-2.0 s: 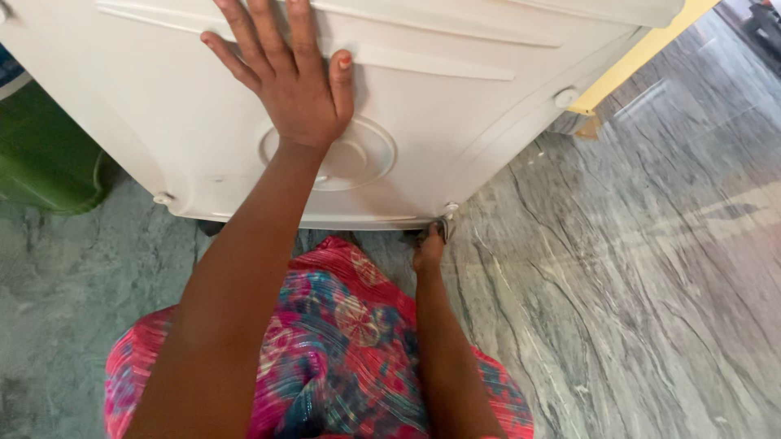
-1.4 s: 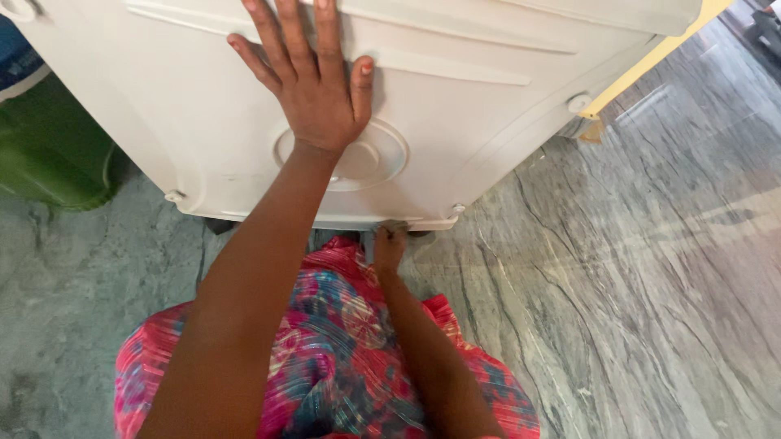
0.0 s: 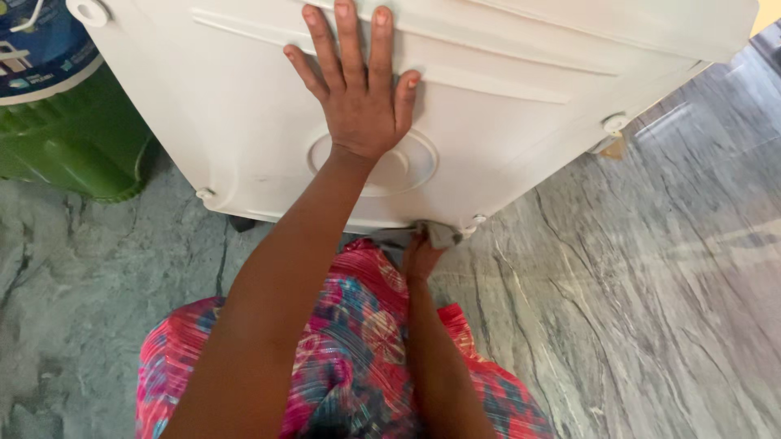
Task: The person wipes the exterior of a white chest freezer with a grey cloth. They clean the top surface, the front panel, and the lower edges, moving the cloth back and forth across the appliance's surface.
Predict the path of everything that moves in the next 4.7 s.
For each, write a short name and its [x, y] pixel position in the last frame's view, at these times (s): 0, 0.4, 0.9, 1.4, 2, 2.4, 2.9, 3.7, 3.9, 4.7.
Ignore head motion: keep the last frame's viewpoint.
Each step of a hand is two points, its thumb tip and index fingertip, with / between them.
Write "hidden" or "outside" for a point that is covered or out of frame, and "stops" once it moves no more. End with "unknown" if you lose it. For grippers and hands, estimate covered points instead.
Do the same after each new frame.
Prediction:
grey cloth: [427, 235] [455, 219] [440, 191] [534, 149] [551, 165] [470, 218] [560, 175] outside outside [455, 28]
left hand: [405, 74]/[381, 13] [407, 72]/[378, 13] [411, 69]/[382, 9] [411, 70]/[382, 11] [410, 75]/[382, 17] [406, 77]/[378, 21] [408, 73]/[379, 15] [413, 75]/[393, 14] [394, 97]/[394, 39] outside
right hand: [413, 231]/[427, 220] [432, 211]/[467, 210] [404, 197]/[426, 175] [495, 142]/[532, 130] [565, 154]/[594, 153] [500, 203]/[516, 205] [582, 161]/[595, 155] outside outside outside

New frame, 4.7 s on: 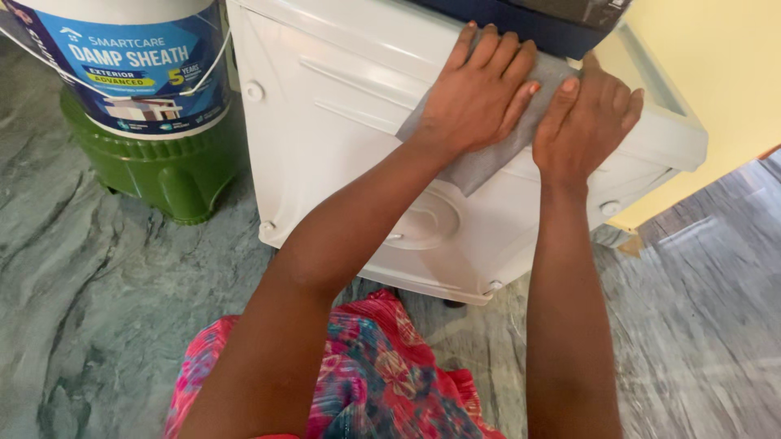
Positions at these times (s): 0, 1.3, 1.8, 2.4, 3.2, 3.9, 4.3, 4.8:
grey cloth: [488, 134] hidden [443, 110] [492, 131] [313, 71] [427, 157] [483, 206] [353, 136]
right hand: [574, 83]/[588, 53] [576, 95]/[580, 80] [574, 94]/[580, 80] [577, 93]/[583, 80] [583, 99]/[581, 82] stops

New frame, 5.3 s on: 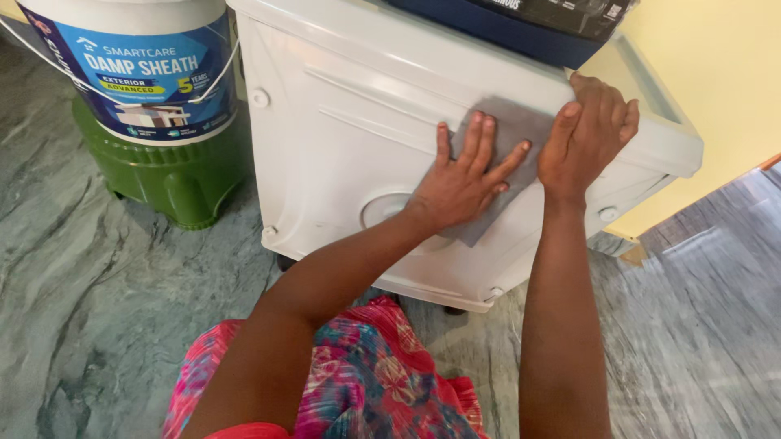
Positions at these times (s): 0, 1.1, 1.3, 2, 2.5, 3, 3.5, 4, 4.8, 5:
grey cloth: [498, 159] [303, 191] [301, 237] [412, 216] [404, 224] [404, 241] [390, 270] [368, 248] [434, 258] [426, 293]
left hand: [501, 187]/[519, 144] [317, 196]/[291, 165] [311, 243]/[284, 225] [419, 239]/[433, 215] [365, 269]/[366, 236] [346, 287]/[338, 251] [331, 276]/[314, 244] [321, 272]/[280, 249] [331, 275]/[300, 246] [330, 275]/[301, 246]
right hand: [573, 102]/[568, 80] [559, 105]/[573, 89] [565, 107]/[580, 87] [541, 128]/[571, 98] [386, 238]/[400, 224] [388, 239]/[423, 229] [367, 279]/[386, 260] [353, 261]/[360, 244] [445, 260]/[479, 253] [426, 276]/[462, 274]

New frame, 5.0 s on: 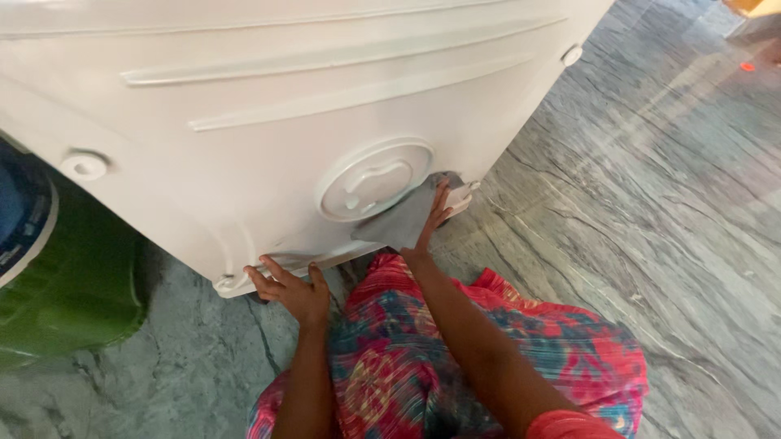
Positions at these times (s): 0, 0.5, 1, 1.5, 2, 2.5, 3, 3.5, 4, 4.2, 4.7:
grey cloth: [409, 216] [349, 156] [280, 262] [258, 270] [365, 251] [386, 239] [304, 239] [302, 156] [447, 124] [456, 173] [509, 81]
left hand: [308, 261]/[261, 257] [301, 265]/[262, 255] [228, 299]/[222, 287] [216, 304]/[215, 291] [234, 291]/[227, 285] [305, 258]/[250, 265] [285, 266]/[245, 263] [292, 265]/[244, 263] [299, 264]/[248, 262] [304, 264]/[247, 264] [310, 256]/[253, 260]
right hand: [400, 201]/[430, 177] [316, 160]/[336, 121] [295, 278]/[267, 273] [285, 282]/[264, 275] [371, 264]/[362, 251] [379, 254]/[379, 231] [315, 269]/[283, 263] [273, 194]/[279, 130] [432, 128]/[484, 117] [450, 150]/[485, 147] [480, 62]/[542, 45]

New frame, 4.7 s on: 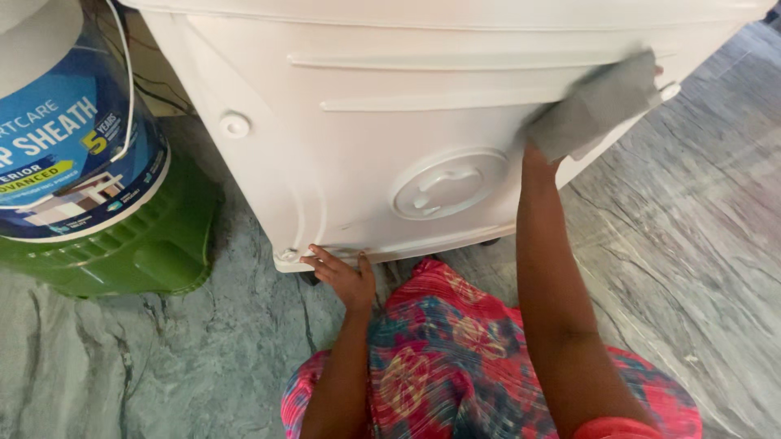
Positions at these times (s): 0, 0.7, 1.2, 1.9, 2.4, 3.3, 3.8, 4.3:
grey cloth: [594, 107] [402, 99] [446, 97] [454, 118] [453, 108] [401, 103] [396, 71] [403, 75]
left hand: [362, 254]/[311, 247] [354, 260]/[319, 247] [452, 132]/[413, 94] [477, 113]/[459, 74] [491, 125]/[522, 80] [413, 52]/outside outside [435, 29]/outside
right hand: [566, 86]/[636, 74] [355, 115]/[354, 71] [441, 132]/[436, 84] [570, 83]/[585, 40] [566, 80]/[588, 37] [552, 85]/[578, 47] [562, 81]/[593, 37] [556, 83]/[585, 39]

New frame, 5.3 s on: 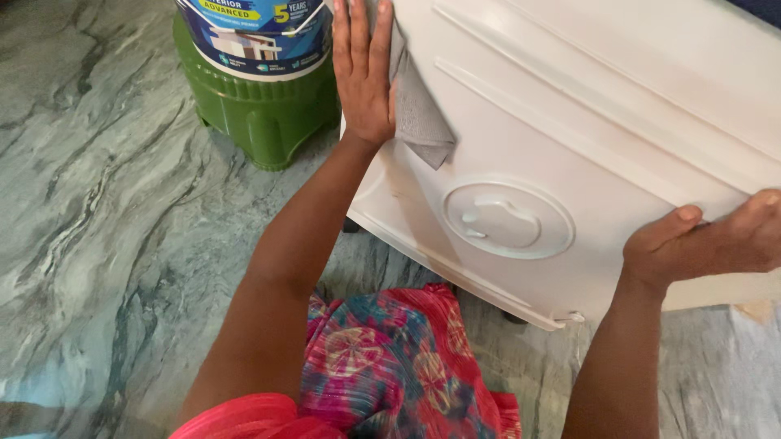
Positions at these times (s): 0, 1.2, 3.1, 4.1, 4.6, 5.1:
grey cloth: [412, 104] [352, 196] [455, 61] [595, 69] [561, 48] [616, 42]
left hand: [404, 72]/[382, 9] [384, 205]/[350, 180] outside [626, 78]/outside [576, 79]/outside [579, 15]/outside
right hand: [698, 210]/[768, 189] [696, 217]/[773, 201] [691, 198]/[754, 177] outside outside outside

